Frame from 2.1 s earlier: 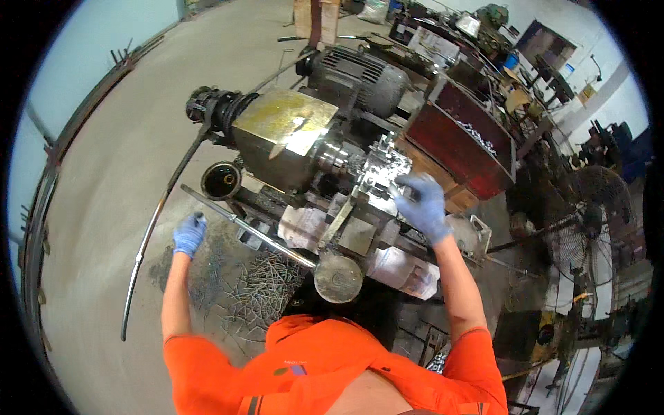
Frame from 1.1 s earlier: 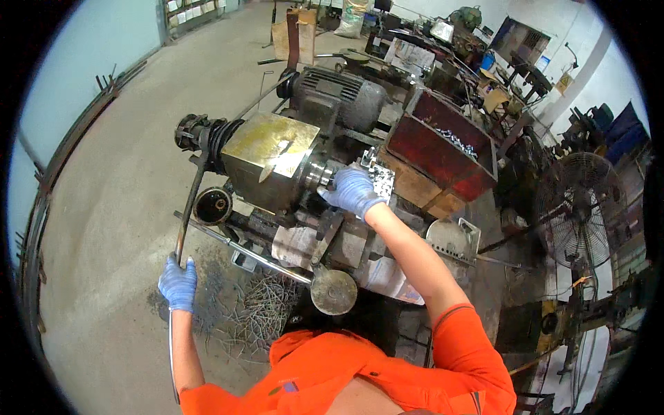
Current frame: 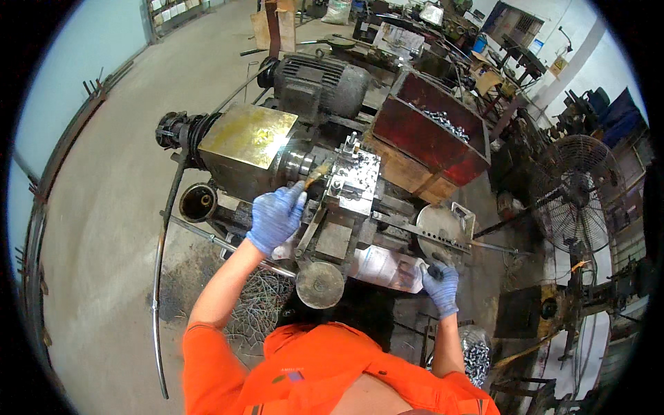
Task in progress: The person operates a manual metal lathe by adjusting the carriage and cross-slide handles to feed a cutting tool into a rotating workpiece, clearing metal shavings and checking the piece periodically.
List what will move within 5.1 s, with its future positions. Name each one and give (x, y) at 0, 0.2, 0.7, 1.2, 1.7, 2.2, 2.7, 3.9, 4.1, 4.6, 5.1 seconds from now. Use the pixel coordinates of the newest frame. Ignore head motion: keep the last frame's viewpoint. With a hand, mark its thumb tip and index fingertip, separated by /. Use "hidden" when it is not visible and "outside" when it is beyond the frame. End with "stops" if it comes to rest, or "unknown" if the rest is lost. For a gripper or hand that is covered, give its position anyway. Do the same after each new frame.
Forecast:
wooden-handled brush: (314, 177) (308, 194) (265, 165) (247, 143) stops
long curved metal lever: (160, 254) (160, 254) (160, 254) (160, 254) (160, 254) (160, 254) (160, 254) (159, 248) (158, 247) (156, 263) (125, 237)
left hand: (304, 196)/(301, 184) (305, 205)/(302, 195) (265, 176)/(263, 162) (218, 155)/(213, 140) (198, 184)/(189, 179) (223, 195)/(217, 187) (215, 204)/(210, 196) (165, 265)/(157, 259) (165, 264)/(157, 257) (161, 287)/(151, 279) (120, 264)/(116, 257)
right hand: (423, 270)/(428, 263) (423, 272)/(427, 265) (435, 282)/(441, 278) (468, 331)/(469, 334) (464, 341)/(470, 348) (465, 340)/(475, 339) (470, 330)/(473, 333) (307, 189)/(325, 185) (301, 183)/(320, 181) (294, 152)/(311, 162) (296, 149)/(311, 159)

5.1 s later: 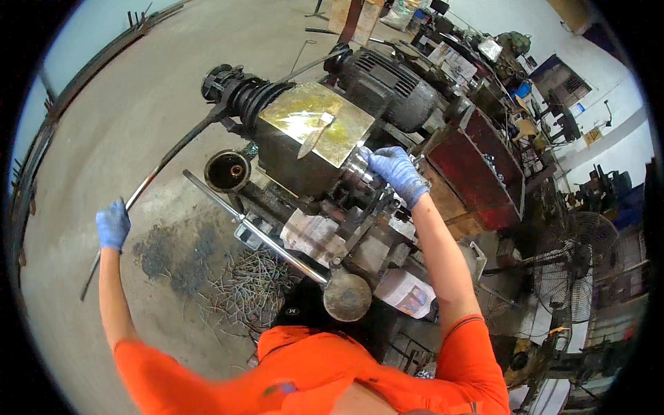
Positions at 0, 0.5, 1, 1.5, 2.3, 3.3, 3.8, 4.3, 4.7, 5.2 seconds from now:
long curved metal lever: (140, 190) (163, 211) stops
straight chrome cross-slide lever: (252, 228) (252, 228) (252, 228) (252, 228) (242, 226) (242, 221) stops
steel carriage feed lever: (499, 296) (499, 296) (492, 290) (488, 297) (456, 344) stops
lathe carriage with steel tool block: (400, 202) (400, 202) (400, 202) (394, 193) (387, 188) stops
left hand: (121, 212)/(119, 203) (174, 203)/(169, 196) (236, 218)/(233, 213) (187, 184)/(187, 185) (208, 179)/(209, 181) stops
right hand: (359, 151)/(366, 165) (444, 191)/(443, 192) (490, 285)/(489, 289) (483, 300)/(491, 298) (452, 385)/(455, 389) (448, 387)/(454, 390) stops

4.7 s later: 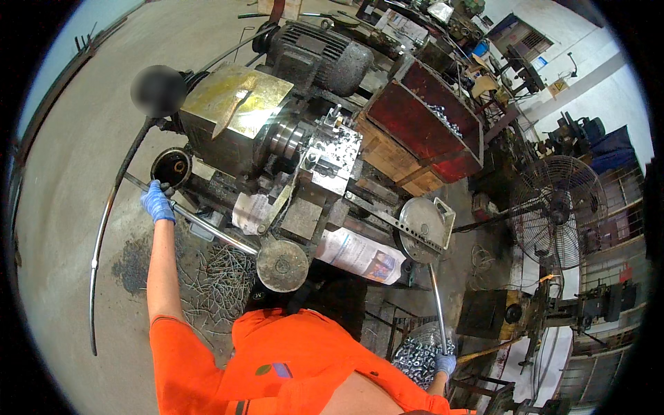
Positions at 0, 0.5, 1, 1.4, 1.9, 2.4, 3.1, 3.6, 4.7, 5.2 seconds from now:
steel carriage feed lever: (439, 309) (438, 308) (437, 308) (437, 309) (436, 309) (435, 309) (435, 310) (434, 311) (438, 301) (464, 252)
right hand: (441, 355)/(446, 359) (437, 354)/(446, 356) (437, 355)/(444, 358) (436, 354)/(443, 357) (435, 356)/(442, 361) (434, 356)/(443, 360) (432, 359)/(440, 363) (430, 360)/(438, 364) (435, 315)/(446, 314) (459, 254)/(475, 250)

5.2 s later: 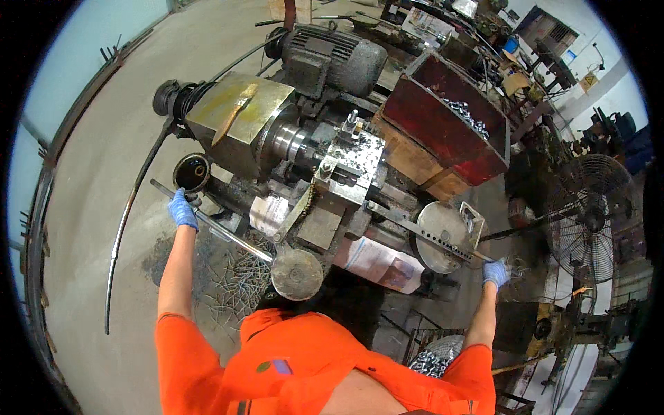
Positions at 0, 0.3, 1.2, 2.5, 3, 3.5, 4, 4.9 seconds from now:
long curved metal lever: (128, 211) (128, 211) (128, 211) (128, 211) (128, 211) (149, 228) (149, 226) (142, 226)
small shiny metal workpiece: (311, 154) (311, 154) (311, 154) (311, 154) (311, 154) (311, 152) (311, 150) (317, 240)
left hand: (181, 189)/(185, 190) (185, 188)/(190, 191) (177, 199)/(189, 204) (227, 230)/(223, 229) (150, 206)/(150, 200) (158, 237)/(150, 247) (159, 233)/(147, 226) (308, 234)/(318, 241)
right hand: (487, 263)/(505, 259) (483, 263)/(486, 259) (310, 258)/(309, 240) (383, 287)/(385, 280) (313, 180)/(324, 166) (294, 163)/(315, 154) (298, 161)/(322, 158) (310, 277)/(313, 257)

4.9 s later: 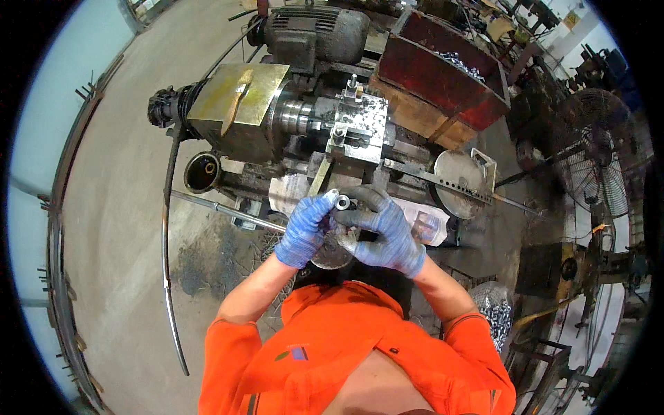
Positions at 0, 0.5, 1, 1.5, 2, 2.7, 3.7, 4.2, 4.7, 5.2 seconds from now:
wooden-handled brush: (236, 103) (236, 103) (236, 103) (236, 103) (236, 103) (317, 133) (222, 93) stops
small shiny metal workpiece: (343, 202) (352, 198) (356, 197) (459, 95) hidden hidden hidden hidden hidden hidden
left hand: (332, 199)/(343, 205) (338, 194)/(354, 201) (345, 197)/(356, 204) (280, 187)/(292, 199) (234, 122)/(220, 109) (308, 149)/(306, 142) (185, 143)/(183, 142) (229, 179)/(224, 191) (234, 183)/(227, 193) (245, 183)/(238, 192)
right hand: (343, 240)/(342, 220) (348, 238)/(347, 216) (352, 235)/(353, 211) (451, 112)/(456, 101) (403, 196)/(408, 179) (421, 223)/(423, 213) (496, 277)/(494, 280) (486, 292)/(488, 299) (490, 288)/(494, 290) (495, 287)/(498, 286)

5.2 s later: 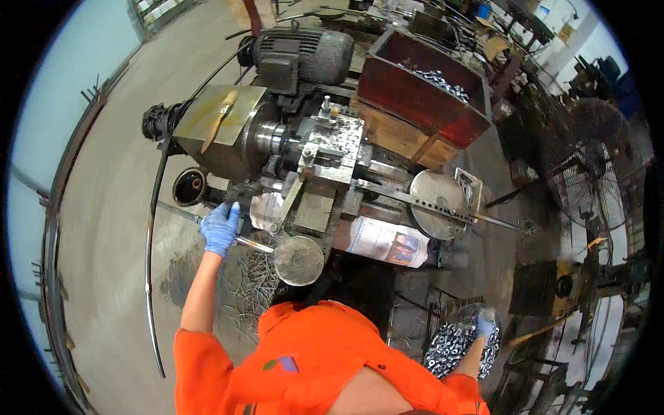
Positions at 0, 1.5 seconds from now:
left hand: (238, 204)/(231, 212) (274, 370)/(284, 376)
right hand: (483, 315)/(486, 313) (469, 271)/(472, 279)

